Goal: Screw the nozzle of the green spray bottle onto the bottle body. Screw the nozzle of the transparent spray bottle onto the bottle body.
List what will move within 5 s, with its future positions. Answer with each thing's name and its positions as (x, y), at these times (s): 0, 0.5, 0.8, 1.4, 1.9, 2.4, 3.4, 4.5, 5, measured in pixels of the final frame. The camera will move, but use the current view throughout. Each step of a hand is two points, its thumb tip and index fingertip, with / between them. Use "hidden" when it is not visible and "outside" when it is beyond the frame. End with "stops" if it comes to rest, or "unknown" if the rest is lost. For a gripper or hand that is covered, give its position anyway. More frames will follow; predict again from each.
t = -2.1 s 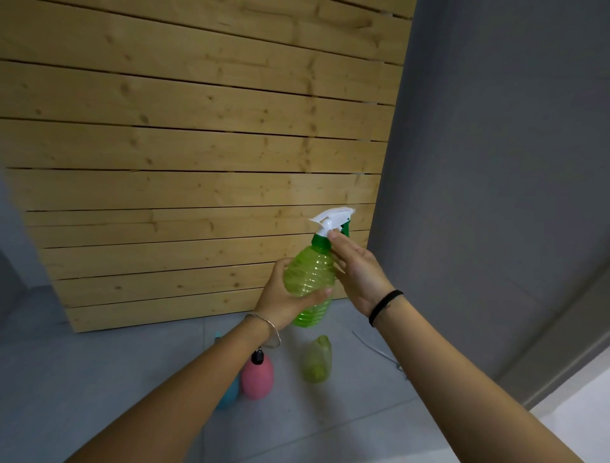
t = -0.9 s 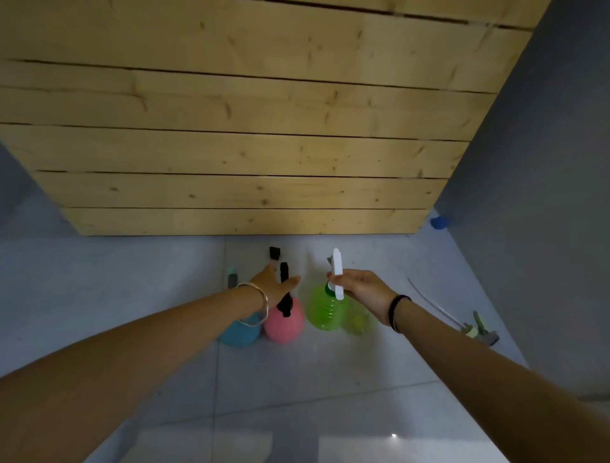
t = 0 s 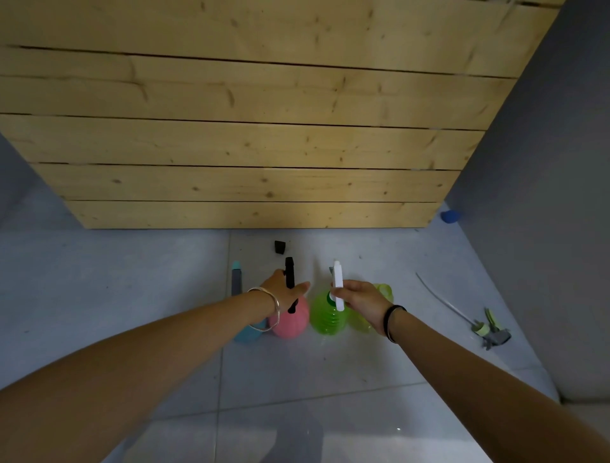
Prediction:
transparent yellowish bottle body: (363, 317) (363, 317) (363, 317) (381, 310) (447, 327) (429, 325) (434, 309) (379, 320) (399, 340)
gray and light green spray nozzle with tube: (491, 333) (491, 333) (491, 333) (491, 333) (495, 333) (498, 332) (492, 325) outside outside
left hand: (307, 281)/(286, 275) (307, 279)/(285, 273) (312, 280)/(284, 270) (359, 276)/(334, 227) (458, 354)/(437, 305) (444, 346)/(424, 306) (448, 330)/(433, 293) (410, 368)/(368, 260) (427, 399)/(397, 279)
right hand: (333, 293)/(328, 292) (335, 293)/(330, 294) (354, 277)/(354, 266) (396, 296)/(396, 287) (487, 313)/(477, 307) (486, 326)/(513, 341) (492, 314)/(480, 318) outside outside

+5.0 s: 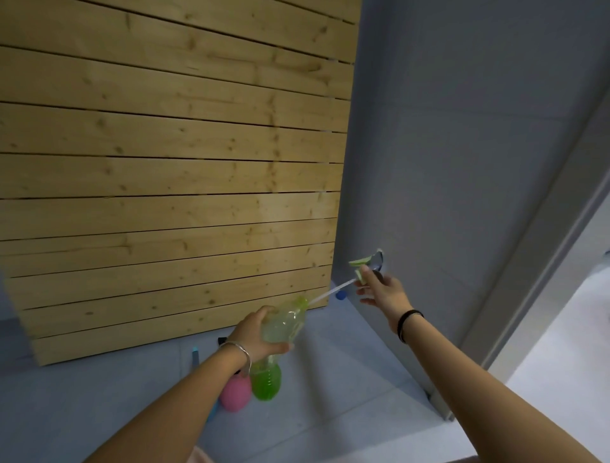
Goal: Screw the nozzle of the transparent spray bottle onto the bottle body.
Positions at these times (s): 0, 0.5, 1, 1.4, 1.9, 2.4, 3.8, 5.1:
transparent yellowish bottle body: (279, 329) (300, 323) (310, 314) (303, 311) (300, 311) (299, 305) (303, 302) (299, 309)
gray and light green spray nozzle with tube: (370, 266) (330, 263) (325, 245) (319, 240) (317, 241) (315, 232) (326, 233) (315, 238)
left hand: (293, 349)/(279, 311) (318, 332)/(306, 293) (331, 311)/(311, 258) (323, 305)/(304, 251) (319, 307)/(304, 251) (318, 299)/(301, 243) (322, 296)/(308, 280) (317, 293)/(298, 280)
right hand: (361, 266)/(356, 274) (325, 277)/(315, 276) (314, 258)/(314, 259) (306, 255)/(304, 254) (305, 254)/(297, 258) (299, 248)/(296, 248) (308, 249)/(315, 245) (303, 256)/(311, 252)

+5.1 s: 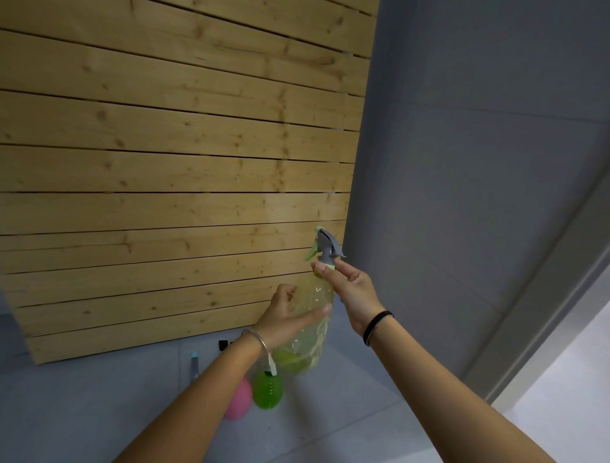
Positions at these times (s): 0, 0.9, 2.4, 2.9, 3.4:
transparent yellowish bottle body: (307, 323) (299, 322) (300, 318) (302, 356) (296, 364)
gray and light green spray nozzle with tube: (327, 246) (321, 247) (308, 269) (307, 322) (301, 333)
left hand: (328, 307)/(307, 290) (323, 318)/(312, 295) (295, 322)/(279, 302) (275, 349)/(264, 328) (277, 355)/(267, 336)
right hand: (313, 265)/(321, 260) (308, 268)/(309, 266) (301, 272)/(306, 291) (303, 331)/(306, 341) (300, 343)/(304, 350)

